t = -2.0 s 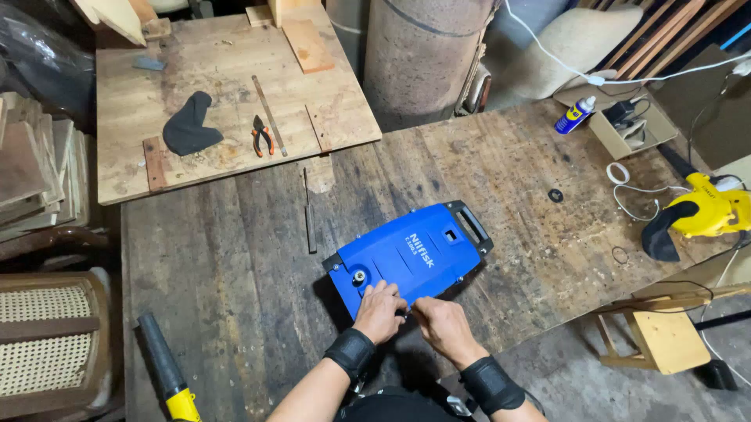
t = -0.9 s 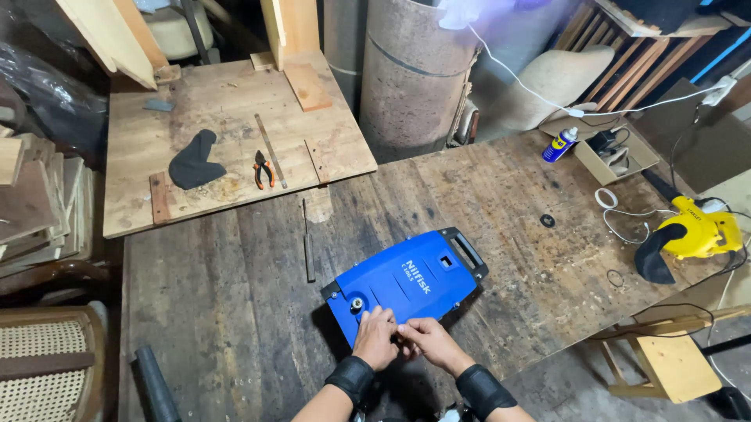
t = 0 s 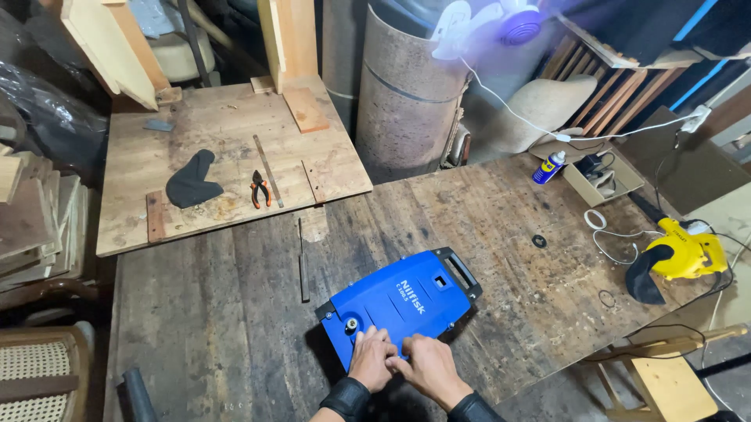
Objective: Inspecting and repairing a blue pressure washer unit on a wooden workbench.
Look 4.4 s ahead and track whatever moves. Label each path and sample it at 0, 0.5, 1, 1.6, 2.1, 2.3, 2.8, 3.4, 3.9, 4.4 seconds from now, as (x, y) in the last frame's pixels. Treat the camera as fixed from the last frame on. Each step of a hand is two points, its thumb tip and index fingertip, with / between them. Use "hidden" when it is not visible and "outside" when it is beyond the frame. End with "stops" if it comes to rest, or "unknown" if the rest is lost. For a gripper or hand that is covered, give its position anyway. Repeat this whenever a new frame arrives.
right hand: (389, 362)/(406, 356) (400, 358)/(400, 355) (390, 346)/(397, 360) (386, 361)/(397, 360) (409, 351)/(405, 349) (405, 352)/(398, 355) (388, 357)/(396, 362) (399, 365)/(407, 358) (409, 345)/(400, 352) (389, 360)/(393, 350)

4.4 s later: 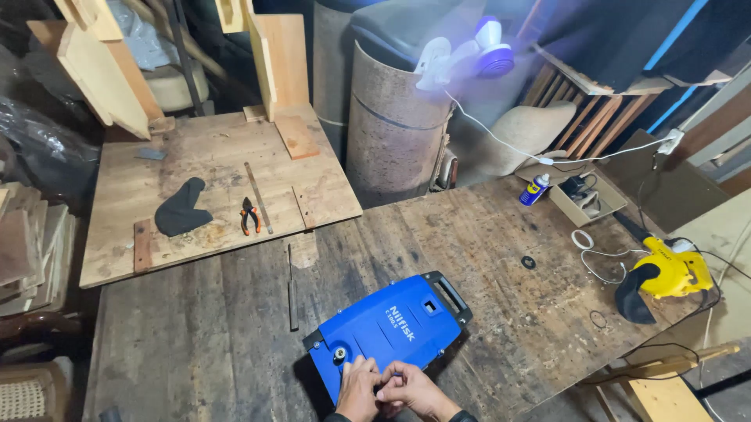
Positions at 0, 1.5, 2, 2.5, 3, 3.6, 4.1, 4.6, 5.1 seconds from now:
blue Nilfisk pressure washer: (388, 331) (388, 331) (390, 338) (396, 350) (400, 347) (397, 313) stops
small metal hex key: hidden hidden (395, 377) (435, 388) (442, 374) (447, 353) (447, 385) stops
left hand: (393, 398)/(385, 390) (387, 397)/(384, 394) (339, 387)/(332, 328) outside outside/(366, 352) (381, 385)/(372, 313) (425, 396)/(434, 379) (421, 393)/(432, 377) (418, 385)/(432, 379)
right hand: (380, 395)/(384, 384) (380, 399)/(382, 399) (398, 374)/(395, 377) (443, 378)/(439, 384) (453, 373)/(451, 384) (457, 344)/(449, 351) (461, 379)/(453, 386) (459, 380)/(454, 390) (457, 379)/(449, 386)

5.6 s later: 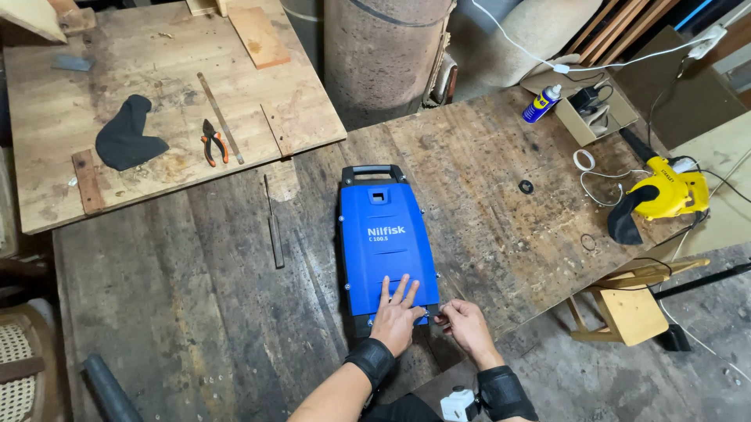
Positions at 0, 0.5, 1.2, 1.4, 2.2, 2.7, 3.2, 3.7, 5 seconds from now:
left hand: (409, 321)/(422, 314) (408, 321)/(423, 311) (427, 315)/(427, 313) stops
right hand: (446, 307)/(439, 315) (437, 302)/(445, 306) (437, 317)/(430, 311) (432, 318)/(430, 312) (438, 321)/(435, 314) (438, 323)/(434, 312) (434, 313)/(441, 300) (438, 320)/(430, 315) (431, 309)/(452, 322)

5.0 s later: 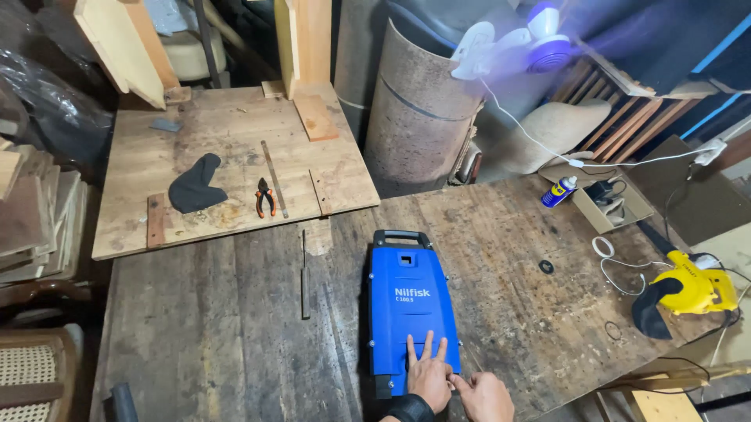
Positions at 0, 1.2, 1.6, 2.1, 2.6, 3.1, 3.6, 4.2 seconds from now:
right hand: (453, 377)/(473, 395) (446, 384)/(462, 386) (456, 379)/(469, 376) (454, 381)/(450, 379) (447, 372)/(462, 382) (464, 385)/(459, 376) (459, 378)/(476, 383) (450, 376)/(465, 382)

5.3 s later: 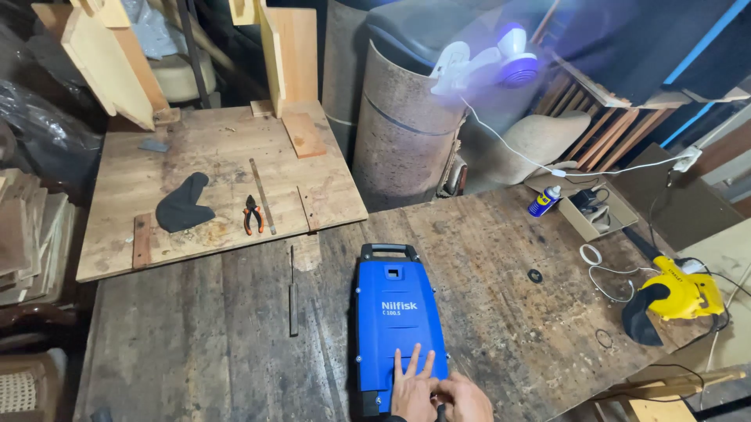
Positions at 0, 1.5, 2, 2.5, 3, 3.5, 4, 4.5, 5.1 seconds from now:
small metal hex key: hidden (440, 395) (441, 394) (446, 387) (444, 390) (459, 388) (450, 399) stops
left hand: (433, 403)/(437, 391) (438, 402)/(439, 391) (441, 402)/(437, 396) (442, 398)/(440, 392) (440, 401)/(436, 396) (435, 406)/(439, 384) (384, 415)/(395, 380) stops
right hand: (448, 400)/(432, 387) (450, 399)/(437, 386) (449, 397)/(443, 390) (452, 391)/(450, 379) (451, 392)/(454, 388) (469, 389)/(472, 384) (462, 398)/(464, 392) (459, 396)/(459, 390) (452, 399)/(457, 402)

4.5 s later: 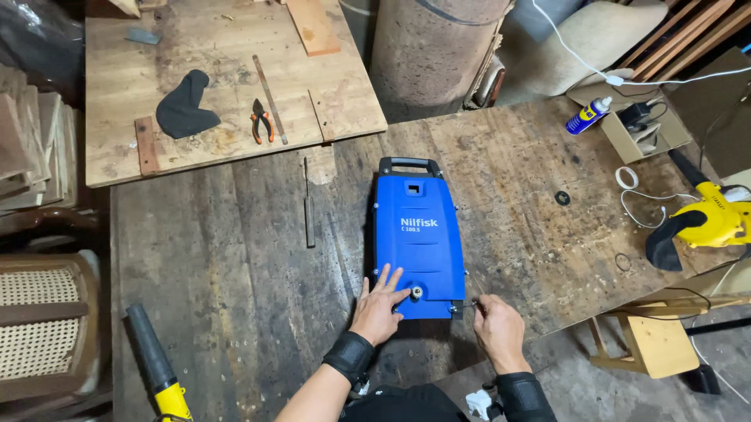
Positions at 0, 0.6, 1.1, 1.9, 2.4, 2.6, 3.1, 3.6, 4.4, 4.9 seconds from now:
small metal hex key: (468, 306) (464, 306) (433, 304) (393, 309) (392, 309) (392, 305) (391, 306) hidden hidden hidden
left hand: (400, 320)/(410, 292) (399, 319)/(410, 292) (391, 324)/(397, 300) (392, 314)/(393, 306) (384, 308)/(387, 307) (383, 307)/(384, 306) (389, 309)/(388, 308) (392, 309)/(391, 307) (388, 309)/(388, 307) (385, 308)/(390, 304)
right hand: (476, 306)/(476, 301) (468, 308)/(473, 311) (445, 306)/(444, 298) (407, 310)/(400, 309) (388, 307)/(400, 309) (389, 305)/(402, 307) (398, 312)/(400, 311) (397, 305)/(410, 305) (392, 304)/(405, 299) (387, 304)/(403, 306)

